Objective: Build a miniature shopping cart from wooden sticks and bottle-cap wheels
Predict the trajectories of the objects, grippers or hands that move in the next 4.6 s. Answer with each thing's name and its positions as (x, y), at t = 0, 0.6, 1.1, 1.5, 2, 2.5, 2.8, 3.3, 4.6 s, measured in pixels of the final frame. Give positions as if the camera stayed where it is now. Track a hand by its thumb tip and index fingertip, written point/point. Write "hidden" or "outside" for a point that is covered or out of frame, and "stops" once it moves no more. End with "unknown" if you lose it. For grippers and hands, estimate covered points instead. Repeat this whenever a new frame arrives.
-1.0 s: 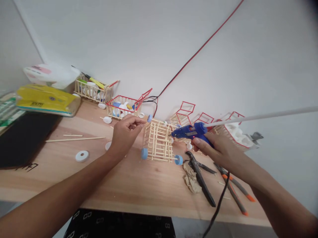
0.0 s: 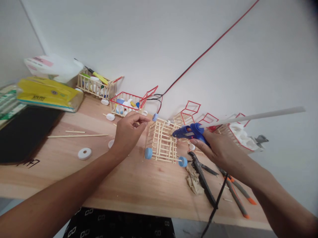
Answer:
blue hot glue gun: (192, 133) (192, 133) (205, 135) (204, 142) (200, 143) (201, 141) (201, 141) (210, 141) (241, 186)
left hand: (145, 123)/(150, 122) (145, 122)/(149, 121) (144, 121)/(147, 120) (146, 122)/(148, 121) (147, 124)/(149, 122) (153, 127)/(155, 126) (153, 128)/(155, 126) (153, 128)/(155, 126) (153, 128)/(152, 125)
right hand: (191, 139)/(199, 145) (190, 138)/(200, 144) (203, 141)/(211, 152) (205, 145)/(201, 157) (200, 146)/(197, 157) (202, 144)/(197, 155) (199, 147)/(203, 159) (209, 147)/(205, 159) (246, 191)/(247, 191)

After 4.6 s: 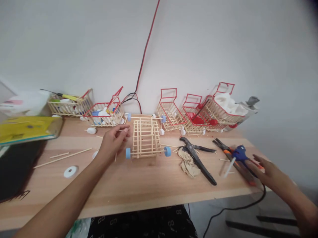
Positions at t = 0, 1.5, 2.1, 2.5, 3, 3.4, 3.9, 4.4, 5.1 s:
left hand: (129, 129)/(131, 126) (125, 151)/(124, 135) (139, 156)/(140, 143) (141, 154)/(140, 149) (141, 153)/(142, 144) (145, 150)/(144, 142) (145, 149)/(143, 144) (143, 143)/(144, 135) (138, 140)/(143, 131)
right hand: (246, 160)/(249, 159) (168, 156)/(169, 136) (153, 161)/(150, 144) (151, 160)/(149, 144) (152, 158)/(152, 140) (152, 156)/(150, 138) (151, 154)/(150, 138) (154, 151)/(152, 136) (163, 148)/(159, 139)

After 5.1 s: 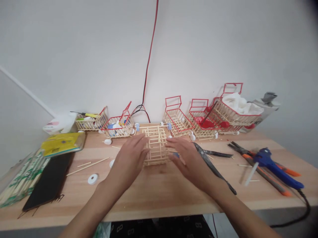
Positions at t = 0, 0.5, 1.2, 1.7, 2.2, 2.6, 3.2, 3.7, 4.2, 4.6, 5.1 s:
wooden stick cart with blue wheels: (155, 144) (156, 145) (153, 132) (155, 140) (155, 153) (154, 154) (154, 154) (154, 152) (156, 150) (158, 153) (159, 153)
left hand: (147, 148)/(150, 140) (144, 144)/(143, 140) (138, 140)/(139, 135) (135, 151)/(143, 146) (134, 169)/(145, 164) (128, 164)/(135, 164) (140, 170)/(144, 151) (141, 167)/(145, 156) (148, 172)/(153, 161) (143, 170)/(148, 157) (136, 135)/(140, 130)
right hand: (171, 155)/(166, 146) (169, 141)/(164, 143) (180, 124)/(167, 129) (178, 135)/(167, 141) (177, 152)/(164, 157) (180, 148)/(169, 151) (175, 161)/(169, 147) (172, 157)/(166, 156) (179, 153)/(173, 152) (180, 155)/(173, 153) (180, 156)/(175, 149)

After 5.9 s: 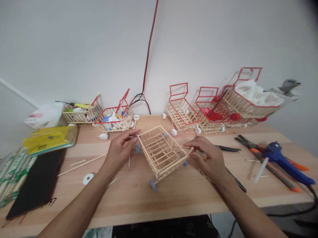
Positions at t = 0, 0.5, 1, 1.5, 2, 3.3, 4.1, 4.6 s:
wooden stick cart with blue wheels: (162, 153) (158, 153) (159, 145) stops
left hand: (137, 138)/(139, 131) (135, 139)/(140, 134) (142, 127)/(146, 125) (117, 145)/(122, 137) (80, 183)/(83, 174) unknown
right hand: (190, 152)/(185, 146) (185, 154)/(185, 157) (182, 153)/(182, 157) (198, 148)/(191, 153) (198, 192)/(199, 195) (227, 165)/(228, 167) (228, 156)/(225, 152) (196, 154)/(196, 154)

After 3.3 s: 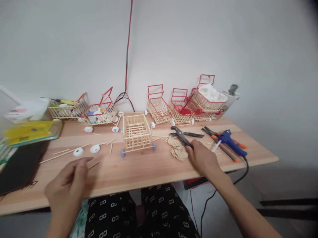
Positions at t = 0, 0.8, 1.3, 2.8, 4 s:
right hand: (190, 147)/(192, 149) (190, 139)/(190, 138) (168, 140)/(169, 141) (132, 133)/(132, 134) (133, 134)/(132, 135)

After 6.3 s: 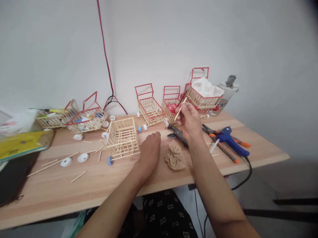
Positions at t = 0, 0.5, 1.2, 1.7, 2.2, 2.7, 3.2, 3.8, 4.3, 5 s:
short wooden stick: (180, 109) (164, 122) (161, 124) (161, 124) (159, 139) (159, 137) (156, 133) (156, 134) (155, 135) (153, 136)
short wooden stick: hidden (159, 129) (159, 126) (159, 127) (157, 142) (156, 139) (153, 134) (154, 136) (153, 137) (151, 138)
left hand: (156, 141)/(160, 141) (162, 127)/(160, 127) (160, 133)/(159, 140) (159, 139)/(159, 138) (152, 129)/(149, 128) (150, 129)/(150, 125) (159, 141)/(158, 146) (155, 140)/(160, 146) (157, 145)/(158, 148) (155, 144)/(157, 148)
right hand: (182, 103)/(182, 108) (163, 118)/(160, 123) (157, 120)/(161, 126) (158, 121)/(162, 127) (156, 139)/(156, 141) (153, 136)/(156, 141) (152, 133)/(157, 137) (151, 133)/(156, 138) (151, 135)/(153, 140) (148, 137)/(153, 140)

